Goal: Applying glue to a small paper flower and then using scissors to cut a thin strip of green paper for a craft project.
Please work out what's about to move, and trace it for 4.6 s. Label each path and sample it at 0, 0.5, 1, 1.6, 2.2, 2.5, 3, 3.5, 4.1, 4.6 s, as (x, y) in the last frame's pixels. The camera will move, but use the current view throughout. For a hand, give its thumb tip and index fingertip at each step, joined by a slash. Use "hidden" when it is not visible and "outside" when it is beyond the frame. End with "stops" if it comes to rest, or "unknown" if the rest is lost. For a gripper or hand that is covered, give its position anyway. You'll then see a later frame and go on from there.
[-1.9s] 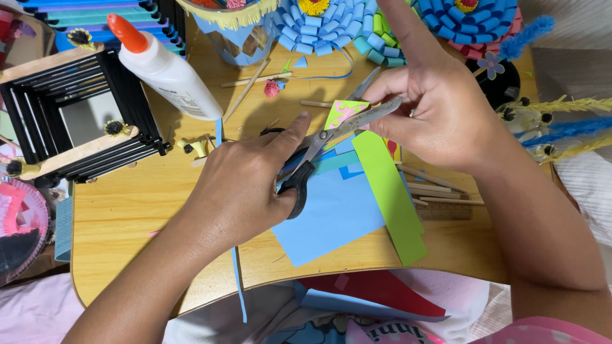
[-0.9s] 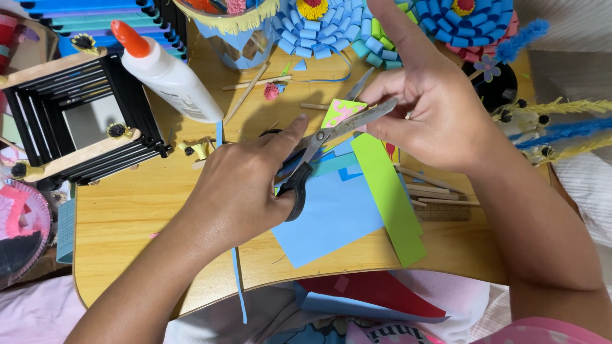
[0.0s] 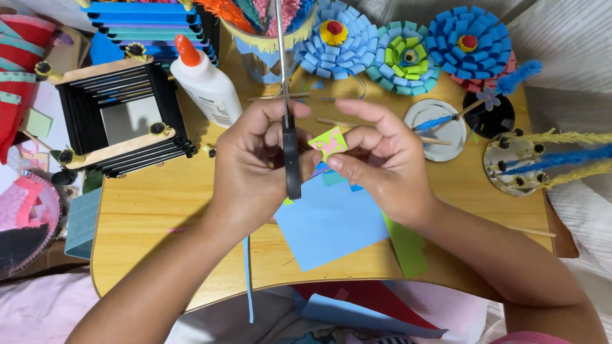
black-handled scissors: (287, 105) (297, 108) (295, 111) (304, 108) (339, 142) (338, 142) stops
small green paper piece with pink flower: (328, 144) (328, 150) (337, 150) (360, 120) (411, 76) (402, 82) (394, 93) (384, 99) (381, 101) (380, 101)
left hand: (322, 156)/(305, 113) (322, 159)/(311, 120) (319, 163)/(310, 117) (324, 161)/(307, 118) (308, 192)/(333, 135) stops
right hand: (331, 161)/(340, 106) (331, 157)/(342, 101) (338, 155)/(357, 89) (361, 132)/(385, 112) (410, 92)/(423, 71) (394, 101)/(416, 85) (384, 109)/(443, 41) (375, 112)/(430, 39) (373, 113)/(422, 43) (372, 114)/(420, 44)

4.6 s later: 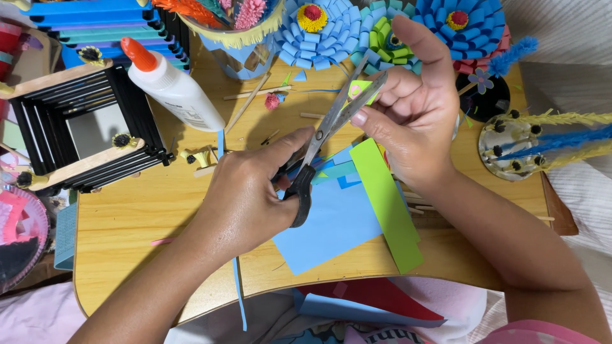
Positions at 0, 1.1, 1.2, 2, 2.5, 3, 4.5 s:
small green paper piece with pink flower: (362, 93) (365, 83) (368, 80) (376, 82) (363, 85) (357, 94) (370, 81)
left hand: (288, 195)/(314, 130) (292, 195)/(314, 136) (295, 192)/(313, 135) (285, 200)/(313, 139) (286, 200)/(312, 138) (286, 200)/(312, 137) (299, 197)/(314, 148)
right hand: (355, 107)/(403, 26) (357, 100)/(406, 19) (359, 97)/(411, 17) (365, 96)/(390, 76) (356, 106)/(377, 62) (342, 118)/(401, 37) (361, 100)/(383, 88)

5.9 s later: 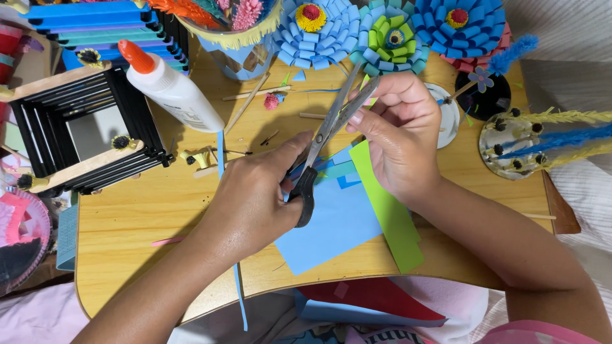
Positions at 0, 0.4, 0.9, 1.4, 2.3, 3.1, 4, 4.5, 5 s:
black-handled scissors: (318, 143) (316, 144) (304, 137) (306, 154) (312, 163) (313, 162) stops
small green paper piece with pink flower: (366, 94) (364, 94) (367, 87) (381, 80) (351, 123) (347, 124) (344, 124) (342, 125) (342, 119)
left hand: (285, 200)/(315, 135) (283, 198)/(315, 135) (287, 193)/(312, 133) (263, 210)/(298, 151) (268, 213)/(299, 152) (269, 214)/(302, 149) stops
right hand: (352, 114)/(369, 99) (350, 113)/(366, 96) (356, 105)/(375, 82) (411, 76)/(386, 68) (387, 92)/(346, 115) (382, 98)/(341, 119) (379, 96)/(339, 117) (371, 135)/(334, 128) (354, 129)/(338, 112)

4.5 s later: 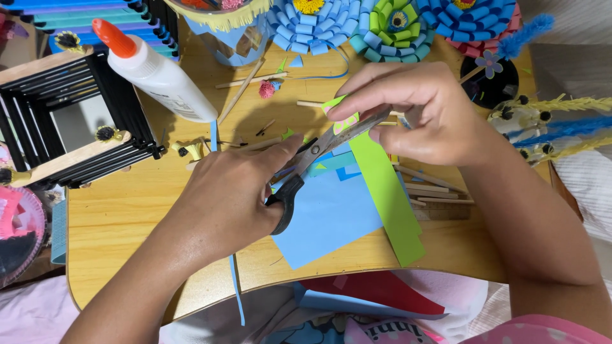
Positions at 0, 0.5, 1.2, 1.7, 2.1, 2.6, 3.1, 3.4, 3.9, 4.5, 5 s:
black-handled scissors: (312, 153) (310, 149) (310, 150) (310, 149) (308, 146) (306, 140) (306, 139) (305, 138) stops
small green paper piece with pink flower: (342, 114) (343, 106) (342, 109) (341, 107) (340, 102) (335, 89) (332, 90) (333, 89) (335, 86) stops
left hand: (266, 206)/(300, 139) (265, 205)/(300, 136) (263, 205)/(299, 136) (264, 204)/(301, 136) (262, 200)/(302, 133) (258, 197)/(300, 130) (266, 198)/(299, 129) (264, 194)/(301, 123) stops
right hand: (374, 124)/(334, 117) (355, 117)/(338, 100) (354, 119)/(335, 104) (354, 119)/(335, 102) (348, 116)/(336, 93) (353, 100)/(359, 27) (344, 103)/(364, 39) (346, 102)/(371, 22) (344, 103)/(373, 29) stops

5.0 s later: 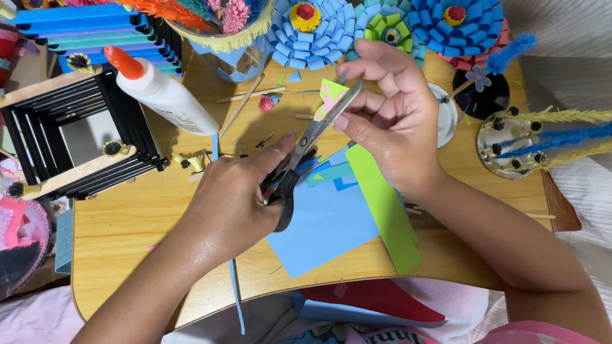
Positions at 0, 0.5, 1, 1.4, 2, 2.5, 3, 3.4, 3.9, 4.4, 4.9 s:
black-handled scissors: (301, 146) (301, 145) (301, 146) (301, 147) (304, 145) (305, 144) (305, 143) (304, 144) (304, 145) (298, 147) (256, 109)
small green paper piece with pink flower: (330, 98) (330, 99) (333, 103) (335, 100) (340, 95) (334, 99) (334, 99) (333, 100) (333, 101) (343, 92) (310, 131)
left hand: (264, 201)/(297, 135) (266, 202)/(297, 134) (262, 201)/(295, 133) (266, 206)/(294, 132) (274, 205)/(295, 133) (277, 202)/(297, 132) (272, 200)/(298, 131) (269, 198)/(297, 132) (268, 198)/(298, 134) (271, 204)/(299, 156) (302, 160)/(277, 114)
right hand: (336, 119)/(362, 51) (338, 119)/(363, 50) (350, 119)/(356, 49) (348, 114)/(362, 46) (346, 106)/(381, 54) (340, 112)/(370, 66) (339, 113)/(372, 69) (339, 113)/(372, 64) (338, 117)/(370, 57) (344, 107)/(379, 43) (314, 140)/(311, 130)

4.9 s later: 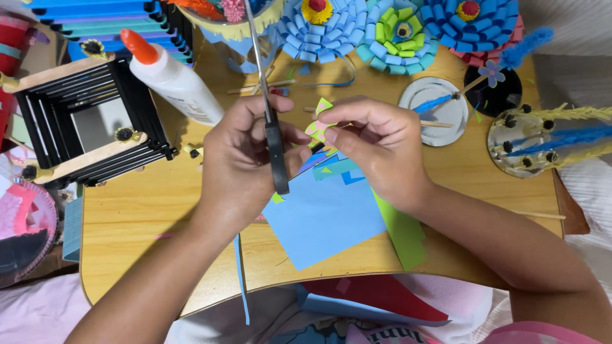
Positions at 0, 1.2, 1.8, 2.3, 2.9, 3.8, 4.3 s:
black-handled scissors: (267, 100) (262, 116) (261, 114) (266, 116) stops
small green paper piece with pink flower: (320, 124) (321, 155) (324, 149) (320, 153) (317, 156) (323, 145) (320, 153)
left hand: (312, 152)/(288, 106) (313, 173)/(290, 121) (307, 170)/(287, 117) (312, 174)/(293, 119) (305, 170)/(289, 120) (315, 164)/(287, 113) (303, 168)/(291, 122)
right hand: (324, 133)/(322, 122) (326, 171)/(328, 154) (328, 159)/(330, 147) (325, 164)/(328, 150) (324, 169)/(324, 154) (333, 159)/(329, 140) (324, 163)/(326, 149)

